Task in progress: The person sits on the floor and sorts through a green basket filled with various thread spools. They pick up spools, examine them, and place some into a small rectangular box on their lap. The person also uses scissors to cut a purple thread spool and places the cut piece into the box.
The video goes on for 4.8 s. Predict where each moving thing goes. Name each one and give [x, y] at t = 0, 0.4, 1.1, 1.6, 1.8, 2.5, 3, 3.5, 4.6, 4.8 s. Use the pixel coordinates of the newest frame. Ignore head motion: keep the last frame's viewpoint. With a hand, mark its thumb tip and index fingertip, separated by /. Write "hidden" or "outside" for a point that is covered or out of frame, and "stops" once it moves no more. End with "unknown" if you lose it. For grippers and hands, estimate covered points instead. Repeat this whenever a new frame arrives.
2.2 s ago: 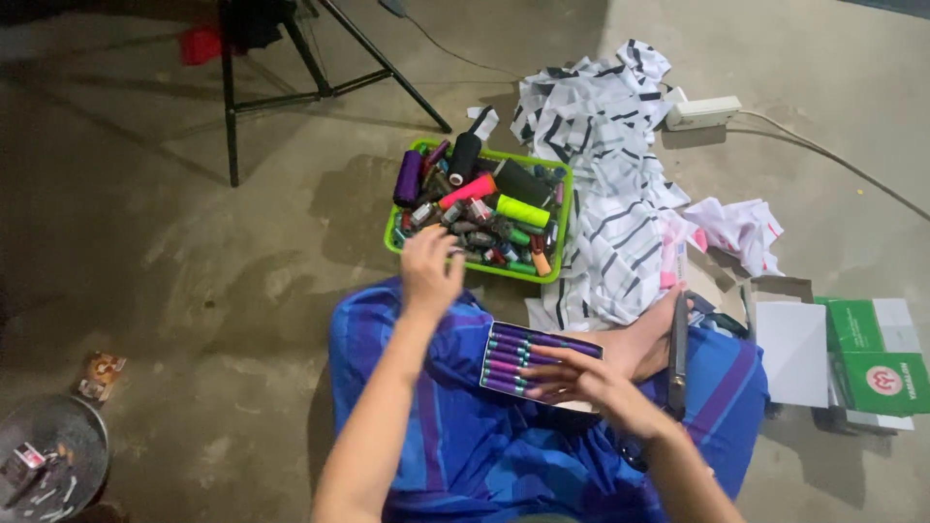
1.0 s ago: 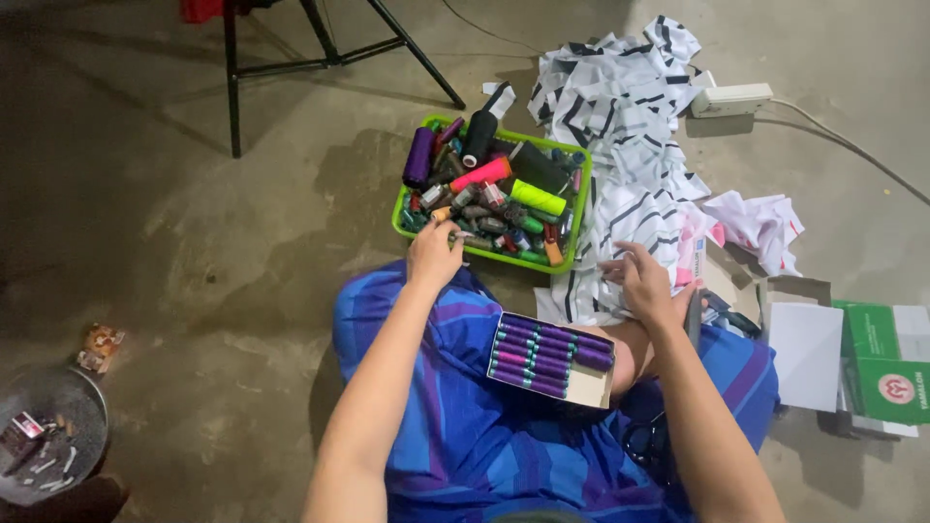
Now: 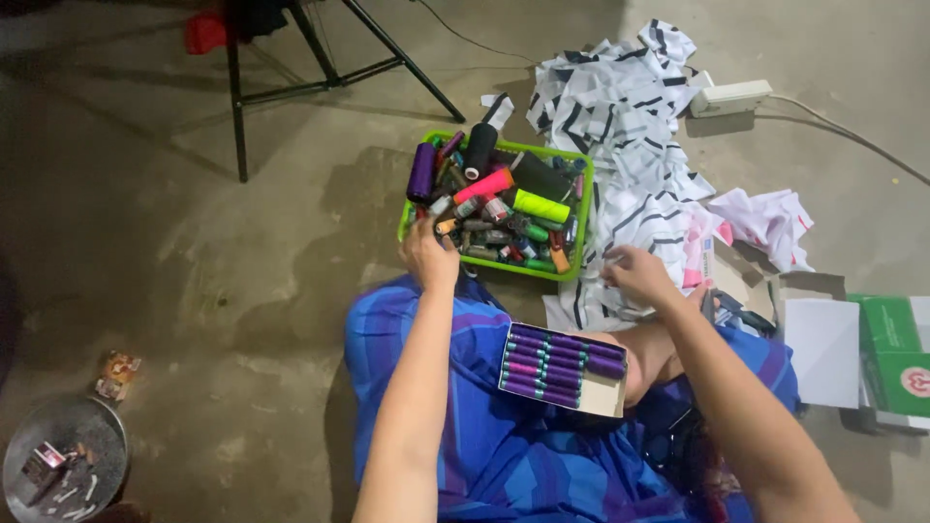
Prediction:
neon pink thread cone: [484, 186] [484, 186] [484, 186] [484, 186] [484, 186] [484, 186] [484, 186] [487, 191] [487, 218] [474, 204]
neon yellow thread spool: [542, 206] [542, 206] [542, 206] [542, 206] [542, 206] [542, 206] [542, 206] [542, 206] [551, 224] [549, 219]
wide black thread spool: [542, 177] [542, 177] [542, 177] [542, 177] [542, 177] [542, 177] [530, 168] [547, 196] [538, 191] [530, 192]
left hand: [445, 239]/[434, 221] [445, 238]/[433, 220] [441, 228]/[433, 224] [435, 234]/[424, 224] [432, 231]/[424, 225] [431, 228]/[420, 219] [429, 211]/[409, 202] [489, 212]/[476, 191] [480, 235]/[476, 213] [473, 222]/[461, 203]
right hand: [598, 271]/[599, 259] [483, 224]/[472, 202] [451, 205]/[445, 190] [422, 198]/[427, 167] [450, 175]/[440, 154] [442, 190]/[441, 165] [528, 183]/[544, 152] [557, 216]/[557, 187] [555, 236]/[562, 191] [554, 227]/[555, 184]

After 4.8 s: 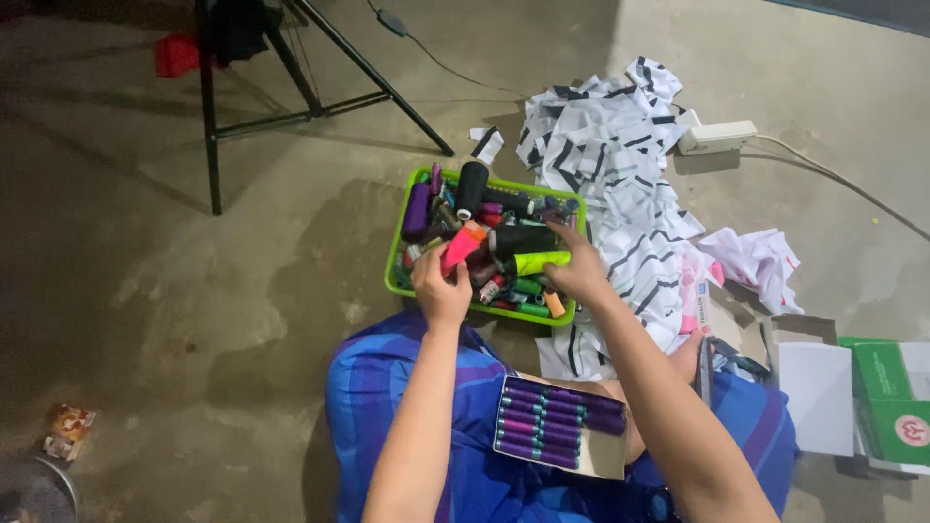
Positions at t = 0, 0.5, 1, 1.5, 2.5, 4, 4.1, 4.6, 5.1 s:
neon pink thread cone: [462, 245] [443, 241] [426, 239] [436, 244] stops
neon yellow thread spool: [541, 261] [562, 252] [538, 256] [538, 245] [487, 234] stops
wide black thread spool: [523, 240] [479, 226] [476, 217] stops
small bright green thread spool: [526, 286] [526, 286] [526, 286] [526, 286] [526, 286] [508, 235] [502, 236] [500, 244] [500, 244]
left hand: [462, 265]/[449, 246] [452, 254]/[434, 243] [434, 251]/[417, 246] [448, 251]/[433, 247] [484, 256]/[466, 242] [480, 256]/[461, 239] [481, 254]/[460, 239] [524, 275]/[524, 251] [514, 276]/[511, 257]
right hand: [545, 268]/[546, 224] [504, 240]/[499, 203] [559, 270]/[553, 240] [552, 258]/[548, 235] [549, 281]/[549, 265] [506, 229]/[511, 219] [503, 220]/[510, 211] [539, 256]/[536, 252] [520, 275]/[529, 266]

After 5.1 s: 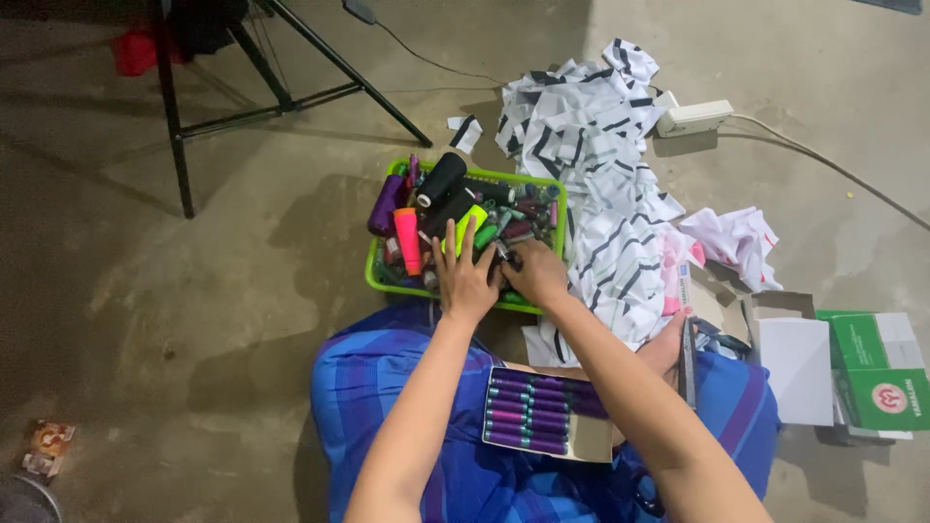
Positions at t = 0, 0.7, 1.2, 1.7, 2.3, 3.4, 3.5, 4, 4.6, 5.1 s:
small maroon thread spool: hidden hidden hidden [514, 237] [517, 232] [518, 218] [499, 223] [505, 221] hidden hidden
right hand: [505, 265]/[513, 255] [510, 235]/[511, 221] [508, 257]/[520, 250] [518, 267]/[525, 259] [527, 228]/[531, 221] [498, 225]/[508, 212] [491, 226]/[502, 208] [538, 256]/[543, 238] [536, 237]/[540, 226] [535, 274]/[549, 258]

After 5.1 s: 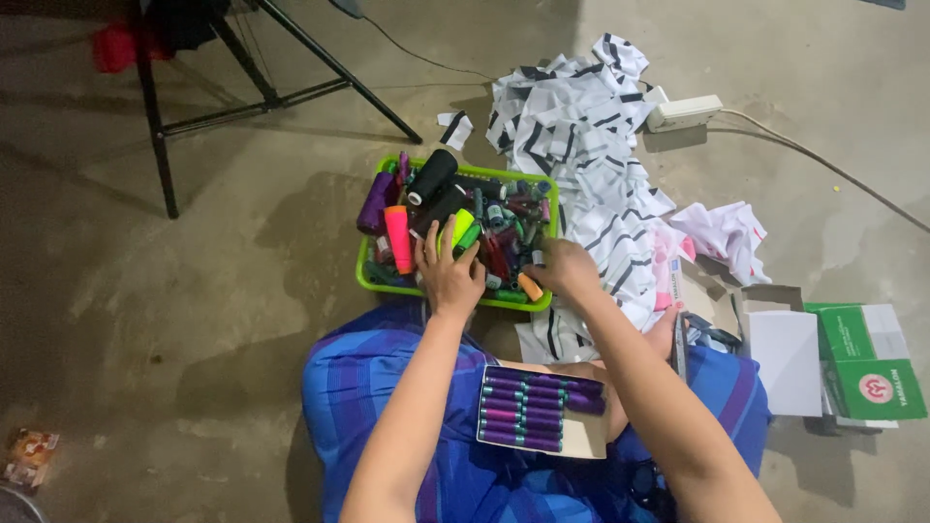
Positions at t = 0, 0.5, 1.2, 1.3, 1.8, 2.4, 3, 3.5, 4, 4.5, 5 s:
right hand: [526, 270]/[540, 254] [549, 229]/[551, 228] [531, 249]/[537, 238] [530, 255]/[538, 241] [526, 252]/[528, 241] [560, 242]/[557, 241] [538, 208]/[532, 207] [523, 242]/[534, 211] [523, 232]/[537, 216] [495, 230]/[498, 211] [508, 225]/[514, 221]

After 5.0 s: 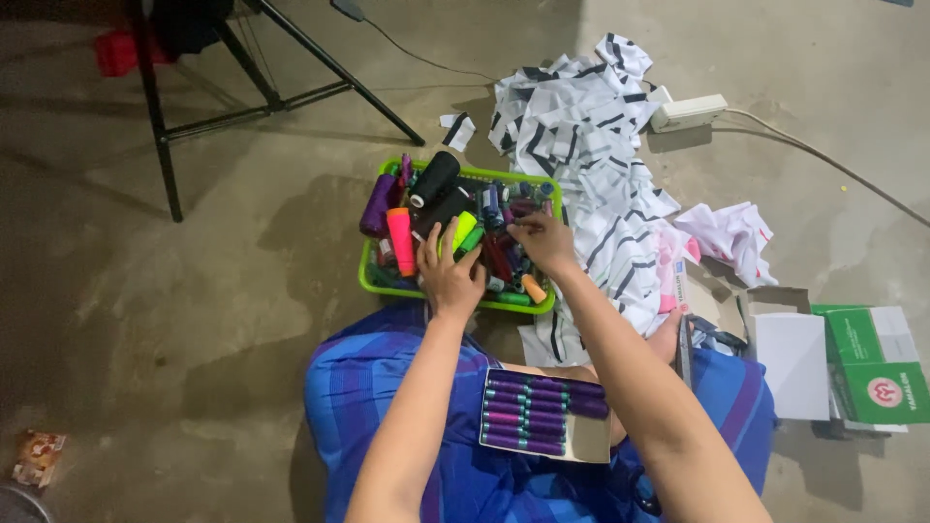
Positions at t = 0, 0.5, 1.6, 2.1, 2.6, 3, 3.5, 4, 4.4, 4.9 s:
right hand: [512, 227]/[518, 222] [482, 213]/[491, 207] [558, 229]/[559, 220] [513, 248]/[524, 250] [515, 241]/[521, 240] [554, 232]/[554, 231] [525, 234]/[539, 210] [522, 235]/[521, 225] [535, 237]/[537, 219] [542, 226]/[542, 211]

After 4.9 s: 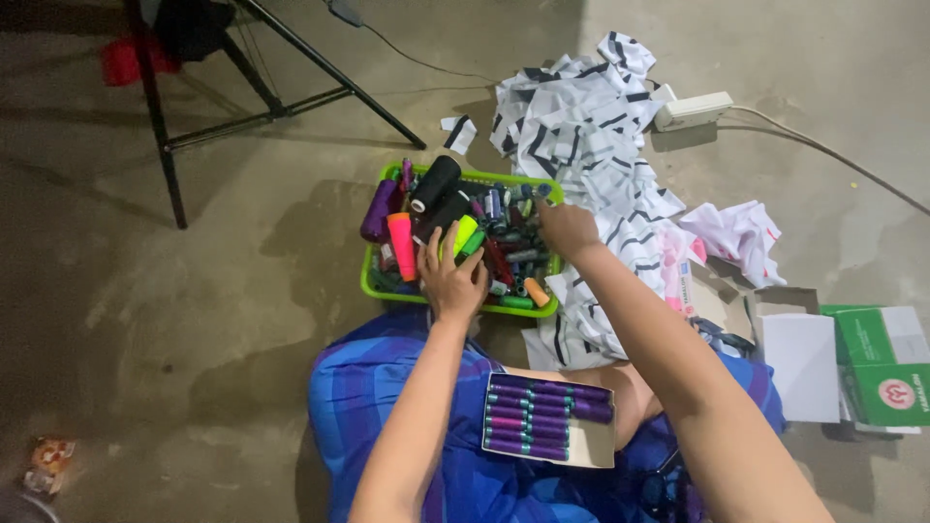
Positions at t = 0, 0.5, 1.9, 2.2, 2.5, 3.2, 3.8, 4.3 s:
right hand: [544, 227]/[544, 211] [553, 220]/[576, 226] [522, 309]/[518, 284] [520, 305]/[522, 285] [518, 305]/[521, 280] [510, 306]/[525, 286] [517, 287]/[525, 271] [526, 215]/[535, 206]

